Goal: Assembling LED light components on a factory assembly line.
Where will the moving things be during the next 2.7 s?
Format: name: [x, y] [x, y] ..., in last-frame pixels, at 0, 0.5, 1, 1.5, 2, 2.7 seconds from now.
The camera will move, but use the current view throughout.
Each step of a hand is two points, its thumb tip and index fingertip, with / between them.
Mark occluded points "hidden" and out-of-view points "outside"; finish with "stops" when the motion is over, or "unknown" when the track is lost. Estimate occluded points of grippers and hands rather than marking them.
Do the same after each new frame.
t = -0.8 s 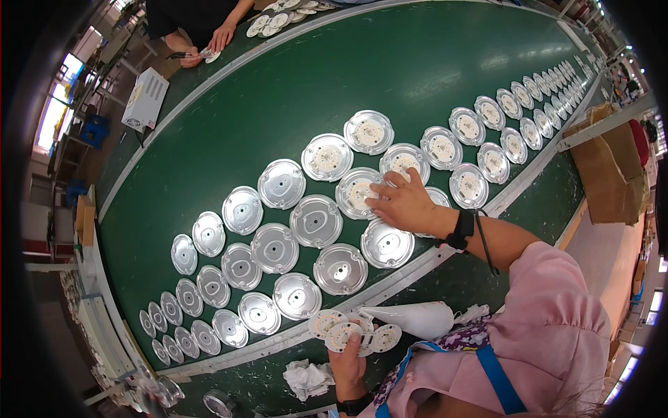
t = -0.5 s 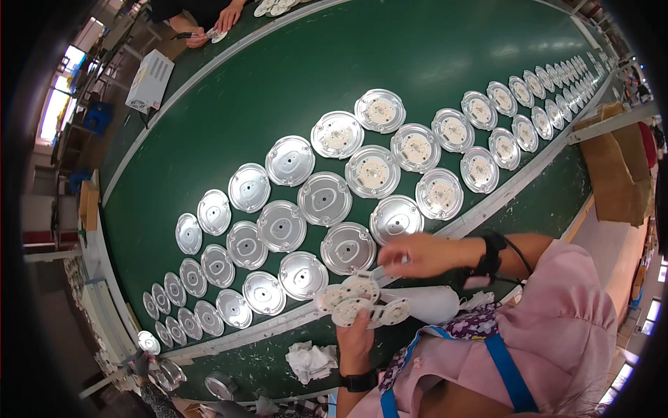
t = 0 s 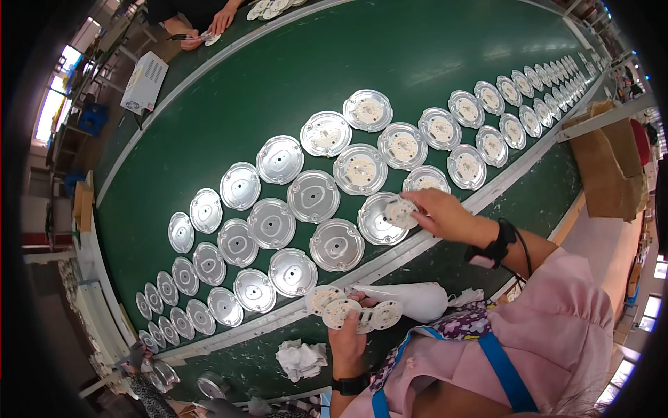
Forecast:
white round LED board: [400, 213] [385, 221] stops
right hand: [415, 214]/[409, 199] [388, 212]/[384, 206] [402, 247]/[391, 233] [402, 240]/[393, 230] stops

